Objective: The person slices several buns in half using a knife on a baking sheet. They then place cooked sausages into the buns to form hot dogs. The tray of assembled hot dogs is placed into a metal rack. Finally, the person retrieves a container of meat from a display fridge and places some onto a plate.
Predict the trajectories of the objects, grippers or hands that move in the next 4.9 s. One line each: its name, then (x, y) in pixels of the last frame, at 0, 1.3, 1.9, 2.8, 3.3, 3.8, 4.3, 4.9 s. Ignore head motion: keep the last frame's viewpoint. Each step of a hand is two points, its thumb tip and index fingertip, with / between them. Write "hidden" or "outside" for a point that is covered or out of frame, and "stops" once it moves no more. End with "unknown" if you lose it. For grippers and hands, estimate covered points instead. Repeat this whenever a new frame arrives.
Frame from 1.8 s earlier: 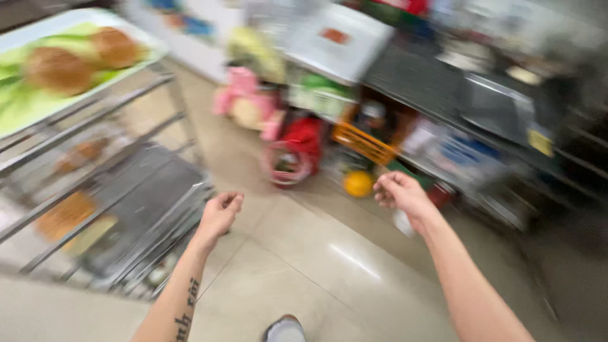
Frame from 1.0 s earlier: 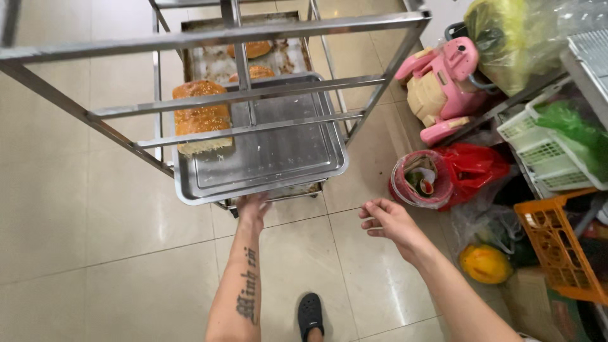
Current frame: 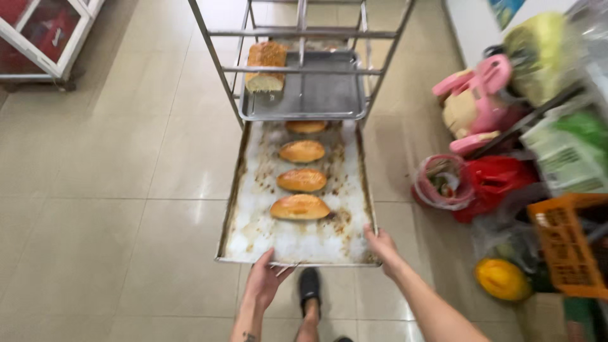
stained baking sheet: (300, 181) outside outside outside outside stops
sesame bun: (300, 207) outside outside outside outside outside outside outside
sesame bun: (301, 180) outside outside outside outside outside outside outside
sesame bun: (301, 151) outside outside outside outside outside outside outside
sesame bun: (306, 125) outside outside outside stops
left hand: (271, 253)/(281, 247) (528, 288)/(527, 274) outside outside outside outside outside outside
right hand: (365, 224)/(365, 232) outside outside outside outside outside outside outside

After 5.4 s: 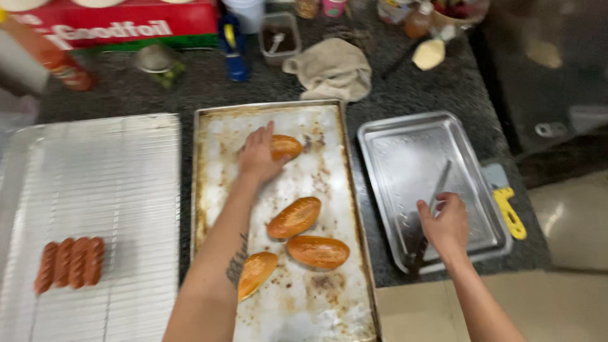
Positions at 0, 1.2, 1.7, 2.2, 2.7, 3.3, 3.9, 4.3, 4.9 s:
sesame bun: (254, 275) (254, 275) (275, 268) (279, 276) (237, 236) (247, 223) (230, 240) (233, 242) (226, 255)
sesame bun: (280, 148) (310, 173) stops
long serrated knife: (433, 207) (194, 217) (182, 258) (199, 254) (220, 251) (257, 191) (243, 197) (252, 215) (244, 205)
left hand: (290, 156)/(269, 119) (207, 253)/(197, 234) (185, 311)/(184, 308) (197, 315)/(196, 309) (223, 293)/(218, 292) (263, 280)/(252, 280) (256, 287)/(244, 284) (260, 300)/(248, 299) (260, 304)/(249, 305)
right hand: (421, 202)/(441, 197) (244, 203)/(249, 196) (257, 250)/(262, 241) (268, 262)/(269, 242) (266, 161)/(229, 181) (275, 149)/(238, 165) (259, 163)/(227, 182) (257, 160)/(226, 179) (253, 167)/(222, 186)

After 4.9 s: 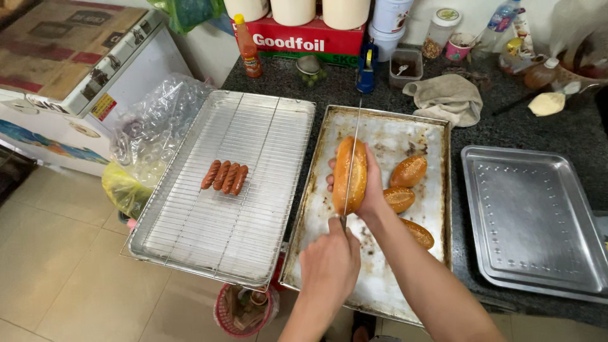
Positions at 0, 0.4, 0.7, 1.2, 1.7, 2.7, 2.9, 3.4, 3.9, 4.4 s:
sesame bun: (350, 176) (355, 174) (355, 174) (350, 176) (348, 166) (319, 188) stops
sesame bun: (415, 235) (415, 235) (415, 235) (415, 235) (415, 235) (415, 235) (415, 235) (395, 243) (372, 187) (355, 166)
long serrated knife: (351, 171) (352, 191) (352, 192) (349, 182) (342, 201) (275, 209) (296, 200) (325, 205) (334, 188) (361, 154)
left hand: (350, 234)/(338, 236) (353, 238)/(340, 241) (353, 239)/(340, 242) (352, 239)/(339, 241) (343, 242)/(330, 239) (265, 256)/(265, 244) (285, 248)/(284, 239) (311, 246)/(308, 237) (321, 234)/(319, 235) (355, 214)/(343, 214)
right hand: (367, 145)/(339, 153) (370, 145)/(343, 153) (371, 145)/(345, 152) (370, 144)/(342, 151) (362, 138)/(339, 143) (333, 165)/(339, 161) (379, 173)/(381, 182) (387, 235)/(396, 229) (392, 170)/(367, 173) (380, 140)/(343, 144)

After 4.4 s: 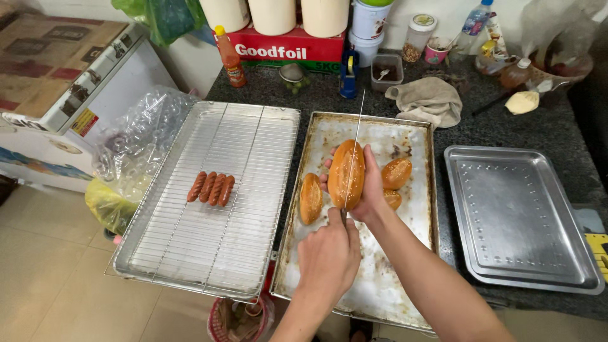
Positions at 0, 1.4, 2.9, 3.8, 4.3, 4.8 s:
sesame bun: (347, 175) (343, 179) (355, 175) (367, 161) (348, 188) (334, 202)
long serrated knife: (352, 161) (343, 180) (353, 177) (359, 190) (284, 219) (281, 214)
left hand: (350, 222)/(338, 223) (348, 231)/(335, 231) (356, 234)/(343, 235) (355, 244)/(341, 241) (272, 263)/(272, 263) (271, 260)/(273, 257)
right hand: (370, 146)/(334, 152) (359, 149)/(334, 157) (374, 145)/(346, 153) (384, 136)/(359, 137) (356, 168)/(355, 170) (365, 172)/(370, 168)

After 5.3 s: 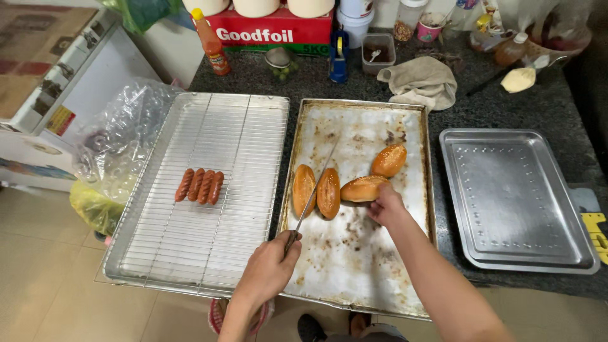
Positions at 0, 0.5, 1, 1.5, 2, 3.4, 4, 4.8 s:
sesame bun: (365, 189) (380, 173) (443, 233) (398, 218) (383, 201) (381, 181) (385, 171) (347, 198)
long serrated knife: (312, 198) (307, 195) (383, 156) (368, 159) (360, 181) (365, 193) (362, 201) (307, 207)
left hand: (298, 242)/(297, 239) (295, 241)/(295, 237) (374, 216)/(362, 212) (366, 217)/(354, 215) (362, 228)/(345, 214) (366, 240)/(353, 238) (363, 247)/(351, 244) (300, 256)/(296, 247)
right hand: (380, 181)/(375, 188) (398, 162)/(380, 161) (402, 138)/(363, 140) (385, 143)/(353, 146) (376, 149)/(346, 155) (384, 131)/(362, 133) (384, 128)/(365, 132) (353, 178)/(350, 181)

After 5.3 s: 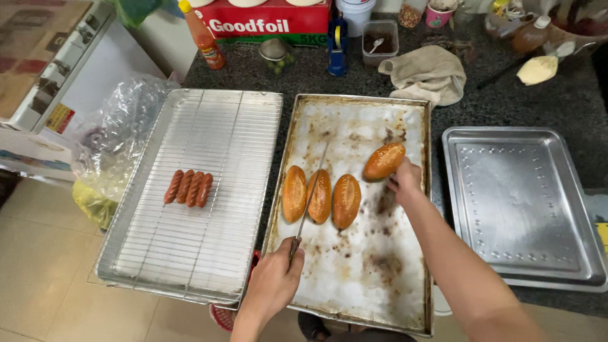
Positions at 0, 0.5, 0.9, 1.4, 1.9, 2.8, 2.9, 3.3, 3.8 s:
sesame bun: (384, 161) (375, 148) (396, 139) (392, 229) (380, 243) (379, 243) (387, 240) (386, 230) (371, 221)
long serrated knife: (308, 204) (299, 209) (321, 187) (392, 160) (383, 166) (371, 181) (375, 182) (371, 190) (366, 187)
left hand: (300, 250)/(297, 242) (297, 257)/(291, 246) (313, 235)/(309, 228) (380, 223)/(367, 211) (377, 229)/(365, 222) (373, 241)/(354, 226) (373, 239)/(356, 229) (371, 242)/(347, 218) (367, 242)/(352, 227)
right hand: (401, 156)/(396, 160) (379, 136)/(382, 142) (404, 123)/(382, 123) (412, 140)/(376, 139) (403, 142)/(367, 140) (394, 144)/(365, 147) (394, 145)/(364, 146) (390, 142)/(360, 144) (387, 135)/(359, 138)

